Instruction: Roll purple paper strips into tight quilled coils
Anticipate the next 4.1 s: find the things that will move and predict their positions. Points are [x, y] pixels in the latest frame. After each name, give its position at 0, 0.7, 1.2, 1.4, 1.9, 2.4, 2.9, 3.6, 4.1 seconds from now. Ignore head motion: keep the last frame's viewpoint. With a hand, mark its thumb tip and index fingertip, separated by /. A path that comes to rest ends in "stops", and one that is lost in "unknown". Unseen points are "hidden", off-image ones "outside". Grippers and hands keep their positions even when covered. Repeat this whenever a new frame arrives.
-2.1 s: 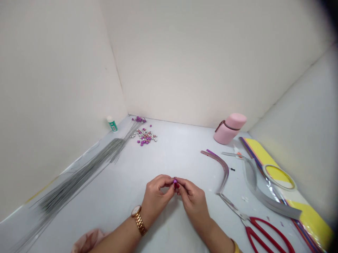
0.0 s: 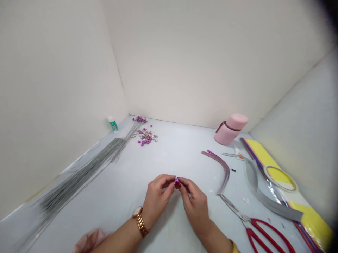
small folded purple paper star: [177, 180] [176, 182] [176, 183] [176, 182] [176, 180] [176, 183] [178, 179] [177, 182] [151, 158]
left hand: [173, 183]/[178, 178] [174, 185]/[177, 183] [173, 187]/[177, 188] [174, 184]/[179, 187] [174, 183]/[179, 182] [174, 185]/[178, 187] [174, 184]/[178, 179] [175, 179]/[177, 187] [159, 166]/[164, 168]
right hand: [182, 185]/[177, 181] [182, 185]/[177, 180] [182, 188]/[175, 184] [182, 184]/[175, 181] [180, 185]/[175, 178] [180, 188]/[173, 180] [182, 185]/[178, 180] [182, 183]/[177, 187] [179, 181]/[177, 189]

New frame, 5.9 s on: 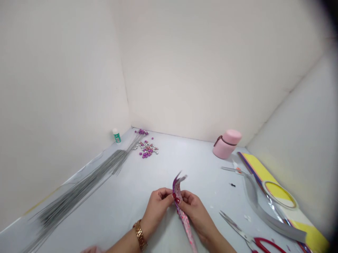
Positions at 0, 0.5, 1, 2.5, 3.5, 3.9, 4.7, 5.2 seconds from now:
bunch of pink patterned paper strips: [178, 202] [182, 203] [182, 202] [214, 180] stops
purple paper strip: [175, 199] [175, 204] [176, 204] [161, 191] [172, 192] [174, 193] [178, 195] [169, 191]
left hand: [177, 195]/[178, 197] [176, 193]/[170, 201] [177, 195]/[170, 203] [159, 179]/[164, 178] [166, 193]/[174, 191] [172, 197]/[178, 197] [177, 196]/[180, 196] [165, 186]/[166, 189]
right hand: [176, 199]/[175, 199] [177, 198]/[176, 195] [174, 204]/[175, 203] [202, 183]/[201, 176] [182, 197]/[178, 199] [180, 195]/[178, 198] [181, 196]/[182, 191] [178, 200]/[172, 199]

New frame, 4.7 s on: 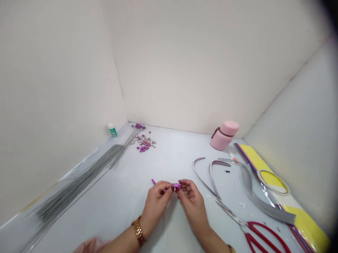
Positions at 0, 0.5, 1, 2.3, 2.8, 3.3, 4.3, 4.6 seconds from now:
purple paper strip: [175, 186] [166, 183] [174, 190] [171, 186] [174, 192] [181, 197] [186, 189] [185, 186]
left hand: [174, 188]/[178, 188] [163, 179]/[164, 181] [174, 190]/[175, 193] [168, 184]/[167, 187] [172, 190]/[173, 194] [176, 198]/[178, 201] [179, 201]/[180, 210] [179, 201]/[181, 211]
right hand: [179, 187]/[179, 182] [175, 191]/[169, 191] [174, 190]/[174, 194] [171, 196]/[171, 181] [178, 185]/[175, 188] [182, 182]/[183, 188] [189, 178]/[184, 182] [182, 181]/[180, 189]

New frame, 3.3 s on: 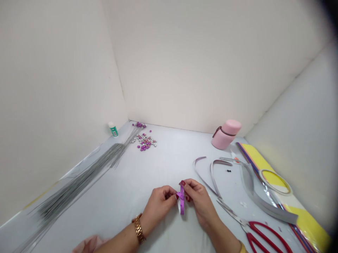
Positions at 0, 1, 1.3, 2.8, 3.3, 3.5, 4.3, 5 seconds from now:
purple paper strip: [182, 197] [187, 189] [186, 185] [181, 179] [178, 182] [177, 183] [177, 185] [174, 188]
left hand: [176, 197]/[179, 200] [180, 201]/[181, 209] [180, 200]/[182, 210] [175, 191]/[178, 199] [172, 190]/[177, 195] [171, 190]/[176, 192] [167, 190]/[174, 189] [171, 188]/[173, 185]
right hand: [183, 182]/[184, 188] [190, 177]/[185, 182] [183, 181]/[180, 189] [179, 184]/[179, 190] [178, 186]/[178, 189] [183, 183]/[182, 186] [175, 190]/[179, 188] [175, 189]/[176, 191]

